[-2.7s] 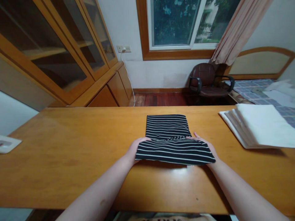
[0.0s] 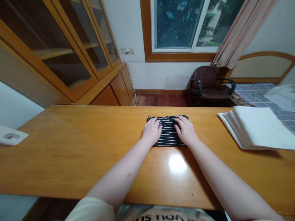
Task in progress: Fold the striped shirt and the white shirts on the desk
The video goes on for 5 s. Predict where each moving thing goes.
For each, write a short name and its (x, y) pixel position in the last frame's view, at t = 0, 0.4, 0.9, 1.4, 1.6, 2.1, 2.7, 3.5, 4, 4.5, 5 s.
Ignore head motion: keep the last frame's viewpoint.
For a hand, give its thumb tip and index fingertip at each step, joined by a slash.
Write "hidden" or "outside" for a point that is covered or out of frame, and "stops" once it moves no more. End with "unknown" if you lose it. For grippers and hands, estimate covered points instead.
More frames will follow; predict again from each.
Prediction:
left hand: (161, 127)/(159, 122) (161, 125)/(155, 118) (149, 123)/(146, 120) (150, 121)/(148, 125) (148, 121)/(148, 124) (147, 123)/(146, 120) (169, 130)/(169, 122) (158, 126)/(151, 119) (153, 126)/(147, 120) (177, 140)/(174, 127) (179, 148)/(177, 128)
right hand: (176, 125)/(174, 119) (170, 124)/(172, 118) (194, 122)/(191, 121) (186, 122)/(187, 126) (186, 122)/(187, 125) (187, 122)/(187, 125) (179, 125)/(180, 119) (180, 126)/(183, 120) (185, 124)/(187, 120) (186, 123)/(188, 122) (183, 124)/(183, 128)

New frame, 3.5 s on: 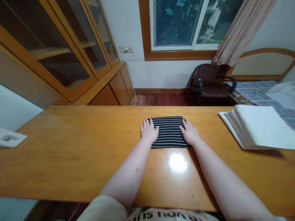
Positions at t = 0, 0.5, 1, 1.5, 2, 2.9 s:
black shirt with white stripes: (169, 132) (169, 132) (167, 130) (168, 130) (164, 128) (176, 134)
left hand: (157, 126)/(150, 119) (152, 126)/(147, 120) (177, 140)/(174, 127) (179, 148)/(177, 128) (170, 141)/(176, 128) (169, 140)/(173, 144)
right hand: (180, 126)/(183, 120) (185, 123)/(187, 119) (186, 123)/(188, 122) (183, 124)/(183, 128) (184, 122)/(177, 124) (187, 120)/(176, 130)

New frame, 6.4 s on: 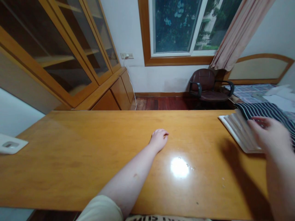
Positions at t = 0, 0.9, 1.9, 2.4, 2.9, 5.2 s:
black shirt with white stripes: (270, 120) (270, 120) (270, 120) (270, 120) (270, 120) (180, 136)
left hand: (166, 136)/(169, 135) (165, 134)/(158, 122) (166, 134)/(159, 124) (166, 134)/(158, 124) (165, 134)/(159, 124) (167, 133)/(169, 128)

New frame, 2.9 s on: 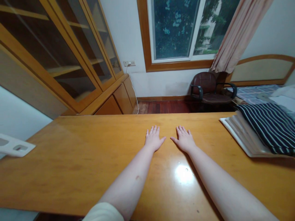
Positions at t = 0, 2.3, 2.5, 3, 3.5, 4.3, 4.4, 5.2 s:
black shirt with white stripes: (271, 126) (177, 138) (173, 133) (175, 136) (187, 138) (181, 134) (182, 135) (190, 146)
left hand: (165, 137)/(159, 127) (166, 136)/(168, 131) (158, 132)/(157, 127) (166, 138)/(169, 133) (174, 145)/(173, 143) (139, 132)/(141, 130) (142, 130)/(144, 129) (135, 131)/(137, 129)
right hand: (172, 137)/(177, 127) (183, 126)/(183, 124) (187, 124)/(187, 126) (184, 125)/(179, 123) (217, 117)/(219, 118) (218, 122)/(217, 122) (216, 120)/(215, 119) (212, 121)/(218, 120)

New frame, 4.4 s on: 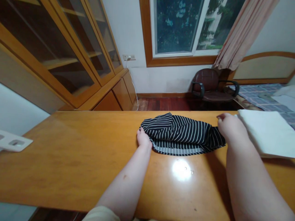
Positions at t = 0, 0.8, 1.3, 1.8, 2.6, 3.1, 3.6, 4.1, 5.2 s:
black shirt with white stripes: (182, 134) (191, 146) (187, 144) (198, 146) (161, 142) (89, 147) (74, 148) (76, 150) (76, 150)
white shirt: (266, 131) (266, 131) (266, 131) (266, 131) (266, 131) (277, 127) (268, 117) (256, 104) (163, 133)
left hand: (141, 128)/(143, 126) (134, 129)/(136, 127) (138, 127)/(136, 124) (174, 148)/(173, 129) (179, 156)/(181, 142) (122, 131)/(117, 128) (104, 132)/(99, 128) (118, 137)/(119, 128) (158, 133)/(160, 128)
right hand: (218, 119)/(216, 118) (214, 120)/(220, 119) (192, 136)/(192, 134) (234, 114)/(215, 114) (187, 134)/(189, 131) (242, 125)/(262, 127) unknown

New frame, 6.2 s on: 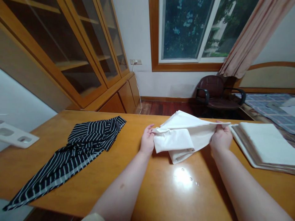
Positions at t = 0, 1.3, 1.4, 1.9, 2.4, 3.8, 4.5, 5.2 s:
white shirt: (183, 135) (182, 135) (182, 136) (171, 138) (181, 141) (183, 147) (185, 140) (198, 137)
left hand: (155, 131)/(153, 125) (171, 153)/(175, 144) (172, 154)/(175, 145) (165, 144)/(168, 140) (159, 139)/(163, 135) (132, 127)/(135, 128) (147, 137)/(148, 129) (128, 125)/(123, 125)
right hand: (219, 123)/(215, 123) (190, 135)/(191, 131) (193, 134)/(192, 135) (181, 135)/(179, 138) (195, 132)/(195, 133) (209, 132)/(212, 130) (181, 147)/(175, 144) (229, 120)/(233, 116)

